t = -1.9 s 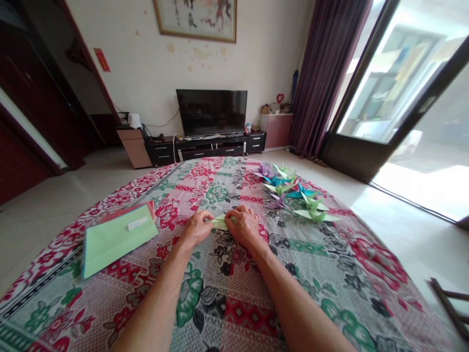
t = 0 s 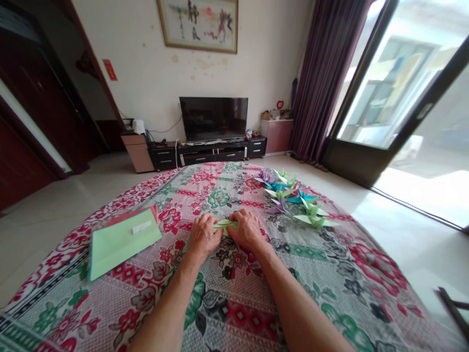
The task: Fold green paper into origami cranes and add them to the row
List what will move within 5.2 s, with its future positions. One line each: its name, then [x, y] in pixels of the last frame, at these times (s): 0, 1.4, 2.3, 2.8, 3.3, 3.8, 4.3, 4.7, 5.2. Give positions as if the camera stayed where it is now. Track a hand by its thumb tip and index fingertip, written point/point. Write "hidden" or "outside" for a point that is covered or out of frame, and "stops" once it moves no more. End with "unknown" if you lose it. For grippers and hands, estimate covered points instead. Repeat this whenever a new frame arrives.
folded light green origami paper: [224, 226] [221, 208] [220, 226] [225, 230] [224, 228] stops
left hand: [219, 227]/[219, 222] [218, 213]/[214, 210] [195, 218]/[199, 209] [218, 227]/[225, 228] [220, 234]/[222, 234] [220, 227]/[219, 234] [219, 229]/[222, 233] [217, 226]/[216, 235] [218, 227]/[214, 235]
right hand: [229, 226]/[230, 220] [223, 220]/[222, 220] [232, 223]/[228, 220] [234, 228]/[227, 228] [231, 231]/[228, 234] [228, 226]/[228, 230] [227, 230]/[226, 231] [229, 226]/[229, 231] [228, 226]/[233, 234]

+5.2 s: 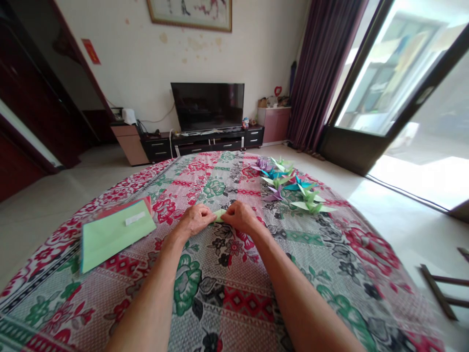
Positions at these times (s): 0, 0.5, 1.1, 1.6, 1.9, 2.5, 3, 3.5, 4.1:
left hand: [214, 216]/[210, 224] [215, 217]/[211, 221] [215, 216]/[216, 216] [219, 217]/[220, 217] [219, 217]/[220, 217] [219, 217]/[221, 217] [218, 218]/[218, 217] stops
right hand: [225, 215]/[230, 222] [226, 215]/[228, 220] [226, 216]/[227, 219] [234, 211]/[234, 219] [234, 214]/[234, 222] [231, 215]/[230, 220] [231, 217]/[228, 213] [224, 216]/[227, 213] [232, 218]/[229, 212]

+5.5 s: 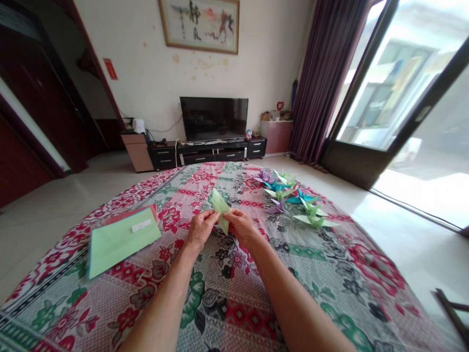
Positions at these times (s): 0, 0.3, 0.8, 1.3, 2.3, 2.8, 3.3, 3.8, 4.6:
folded light green origami paper: [221, 209] [221, 212] [228, 230] [228, 230] [225, 228] stops
left hand: [221, 213]/[221, 214] [219, 214]/[220, 212] [224, 225]/[225, 221] [223, 227]/[227, 230] [221, 233]/[223, 233] [221, 230]/[221, 234] [219, 228]/[216, 236] [218, 230]/[214, 236] [218, 230]/[220, 230]
right hand: [222, 214]/[226, 215] [230, 217]/[232, 217] [235, 223]/[232, 223] [237, 224]/[232, 222] [229, 230]/[226, 237] [233, 227]/[234, 234] stops

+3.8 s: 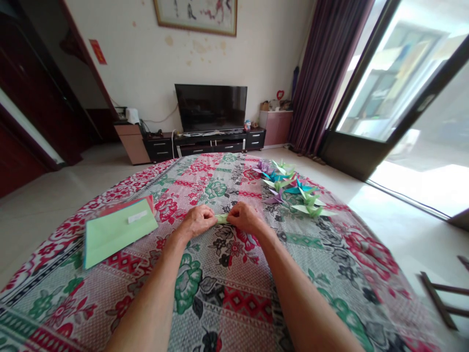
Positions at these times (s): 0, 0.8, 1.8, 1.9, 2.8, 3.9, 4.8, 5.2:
folded light green origami paper: [221, 218] [223, 218] [227, 219] [227, 219] [224, 219] [225, 218] [216, 216] [217, 198]
left hand: [215, 220]/[212, 226] [215, 221]/[218, 220] [217, 220]/[225, 219] [217, 220]/[225, 219] [216, 220]/[225, 219] [221, 220]/[223, 215] [197, 207]/[199, 198] [217, 206]/[220, 204]
right hand: [231, 217]/[230, 221] [231, 218]/[230, 223] [236, 215]/[233, 222] [236, 215]/[234, 222] [234, 218]/[229, 220] [235, 218]/[230, 220] [229, 218]/[224, 211] [219, 206]/[221, 204]

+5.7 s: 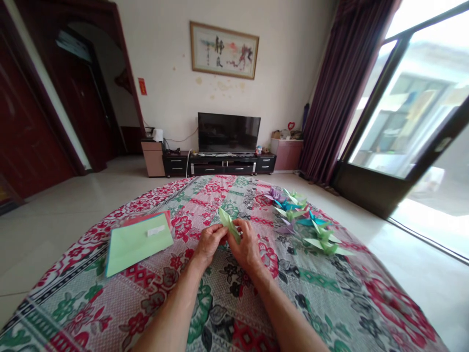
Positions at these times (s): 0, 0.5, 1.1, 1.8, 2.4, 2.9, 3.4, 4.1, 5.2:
folded light green origami paper: [229, 225] [228, 225] [230, 230] [229, 232] [228, 233] [228, 232] [228, 233] [228, 227] [228, 237]
left hand: [228, 228]/[229, 231] [229, 227]/[229, 233] [230, 230]/[231, 232] [229, 231]/[231, 227] [230, 229]/[231, 228] [230, 229]/[231, 226] [231, 229]/[231, 226] [231, 227]/[226, 214] [220, 237]/[226, 240]
right hand: [231, 233]/[231, 224] [235, 227]/[231, 224] [234, 228]/[234, 223] [234, 230]/[237, 224] [233, 230]/[234, 224] [232, 230]/[231, 225] [233, 228]/[231, 229] [230, 231]/[229, 225] [236, 240]/[232, 239]

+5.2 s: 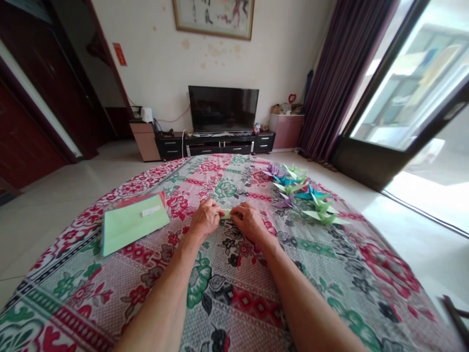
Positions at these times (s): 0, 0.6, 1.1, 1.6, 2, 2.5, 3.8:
folded light green origami paper: [226, 213] [227, 214] [226, 213] [227, 213] [225, 213] [226, 198] [223, 196]
left hand: [218, 214]/[224, 216] [218, 216]/[223, 219] [220, 216]/[222, 220] [222, 216]/[222, 220] [218, 214]/[220, 207] [218, 202]/[210, 191] [222, 203]/[222, 195]
right hand: [234, 216]/[230, 215] [235, 212]/[232, 216] [235, 212]/[232, 216] [235, 212]/[232, 217] [235, 215]/[232, 209] [233, 203]/[232, 203] [225, 206]/[228, 199]

